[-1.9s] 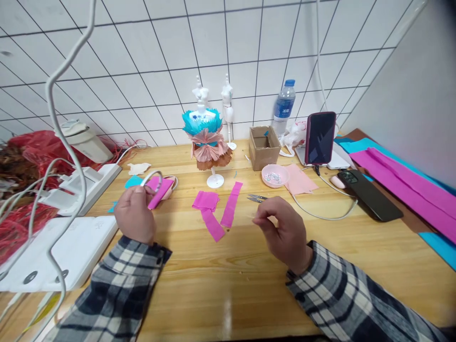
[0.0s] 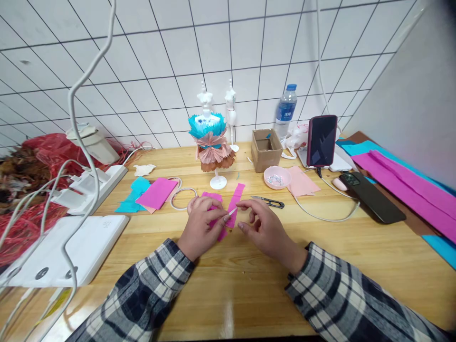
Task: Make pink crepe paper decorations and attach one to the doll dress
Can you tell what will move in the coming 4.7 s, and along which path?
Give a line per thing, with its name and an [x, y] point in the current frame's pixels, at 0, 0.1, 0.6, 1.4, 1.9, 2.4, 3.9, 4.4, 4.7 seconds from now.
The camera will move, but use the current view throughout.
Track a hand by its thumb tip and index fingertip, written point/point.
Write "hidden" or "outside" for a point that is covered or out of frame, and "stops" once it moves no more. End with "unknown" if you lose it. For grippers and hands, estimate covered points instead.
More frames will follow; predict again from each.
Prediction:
white double-sided tape strip: [233, 212] [230, 218] [233, 219] [237, 221] [234, 217] [235, 214] [232, 220] [231, 218] [231, 216]
left hand: [228, 217]/[231, 217] [229, 219]/[231, 221] [231, 227]/[239, 230] [240, 231]/[217, 191] [234, 220]/[213, 190] [236, 221]/[219, 193] [235, 227]/[223, 193] [233, 223]/[221, 193] [231, 224]/[220, 193]
right hand: [242, 223]/[238, 204] [244, 221]/[242, 193] [239, 225]/[238, 224] [239, 224]/[239, 201] [247, 214]/[248, 193] [239, 225]/[237, 225] [238, 225]/[234, 224] [237, 226]/[230, 224] [237, 226]/[228, 223]

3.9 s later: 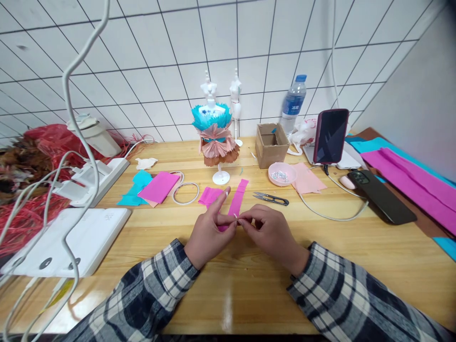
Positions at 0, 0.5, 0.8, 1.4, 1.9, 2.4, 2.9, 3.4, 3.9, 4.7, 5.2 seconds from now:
white double-sided tape strip: [236, 217] [234, 214] [235, 212] [235, 217] [239, 219] [246, 211] [279, 135] [274, 129] hidden hidden hidden
left hand: [238, 223]/[226, 188] [237, 220]/[224, 189] [235, 220]/[224, 189] [235, 224]/[230, 190] [236, 226]/[231, 189] [232, 221]/[232, 194] [232, 218]/[239, 197] [229, 209]/[231, 191] [226, 211]/[226, 188] [232, 216]/[229, 191] [230, 212]/[226, 191]
right hand: [241, 221]/[237, 221] [241, 222]/[234, 221] [241, 223]/[231, 219] [241, 223]/[236, 221] [242, 219]/[242, 222] [251, 209]/[253, 211] [285, 136]/[284, 137] [285, 135]/[282, 129] [234, 216]/[229, 218] [235, 217]/[237, 222] [255, 205]/[254, 207]

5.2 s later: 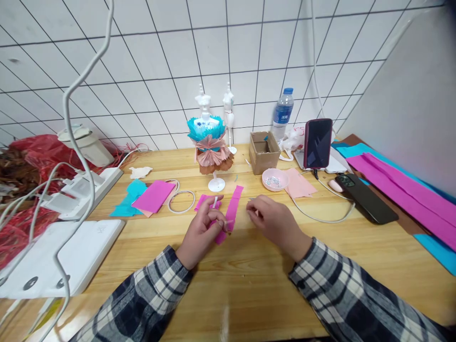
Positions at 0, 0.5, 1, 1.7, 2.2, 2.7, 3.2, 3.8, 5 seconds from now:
left hand: [226, 220]/[222, 198] [227, 221]/[222, 196] [230, 226]/[226, 198] [229, 222]/[223, 198] [228, 224]/[225, 198] [228, 225]/[225, 197] [227, 224]/[221, 196] [229, 223]/[222, 195] [260, 232]/[260, 201]
right hand: [251, 211]/[249, 213] [240, 227]/[235, 220] [241, 225]/[237, 226] [238, 223]/[236, 222] [237, 226]/[232, 223] [237, 227]/[232, 223] [240, 229]/[233, 223] [235, 224]/[233, 224] [262, 207]/[264, 210]

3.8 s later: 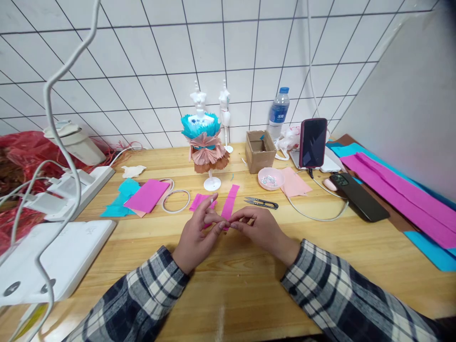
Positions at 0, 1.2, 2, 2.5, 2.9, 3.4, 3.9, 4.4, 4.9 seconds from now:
short white double-sided tape piece: [212, 200] hidden hidden hidden [238, 208] [242, 214] [243, 221] [238, 230] [237, 217]
left hand: [224, 223]/[217, 194] [255, 231]/[255, 200] [254, 233]/[254, 198] [242, 225]/[243, 200] [240, 235]/[241, 203] [234, 226]/[242, 203] [224, 212]/[229, 212] [236, 226]/[234, 234] [235, 219]/[237, 224]
right hand: [230, 224]/[228, 224] [257, 207]/[260, 209] [267, 198]/[263, 200] [261, 202]/[254, 195] [244, 215]/[236, 213] [242, 215]/[248, 219] [244, 222]/[248, 226] [242, 231]/[245, 234] [246, 215]/[243, 210]

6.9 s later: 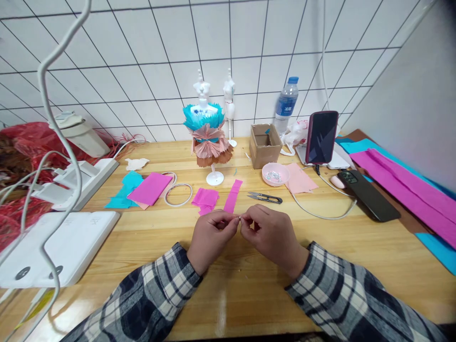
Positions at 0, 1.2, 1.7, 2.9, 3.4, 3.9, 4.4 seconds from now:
short white double-sided tape piece: [240, 219] [240, 218] [232, 214] [239, 218] [247, 214] [270, 160] [266, 143]
right hand: [245, 220]/[248, 226] [243, 217]/[243, 221] [240, 221]/[234, 217] [244, 218]/[242, 221] [251, 209]/[251, 214] [276, 162]/[274, 163] [273, 141]/[272, 141]

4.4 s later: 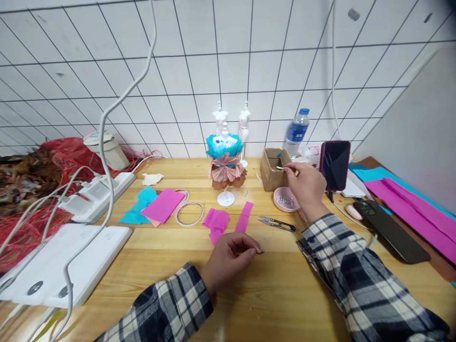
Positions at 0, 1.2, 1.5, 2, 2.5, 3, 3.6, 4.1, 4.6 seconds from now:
left hand: [262, 251]/[259, 255] [260, 252]/[260, 254] [255, 246]/[254, 248] [255, 248]/[254, 250] [253, 247]/[252, 248] [246, 240]/[244, 243] [255, 252]/[252, 255] [246, 235]/[240, 239] [256, 250]/[256, 248]
right hand: [288, 168]/[287, 167] [289, 168]/[287, 165] [290, 173]/[283, 167] [289, 170]/[284, 167] [288, 176]/[283, 172] [268, 208]/[260, 201] [258, 253]/[253, 249] [263, 245]/[265, 249] [263, 248]/[260, 250]

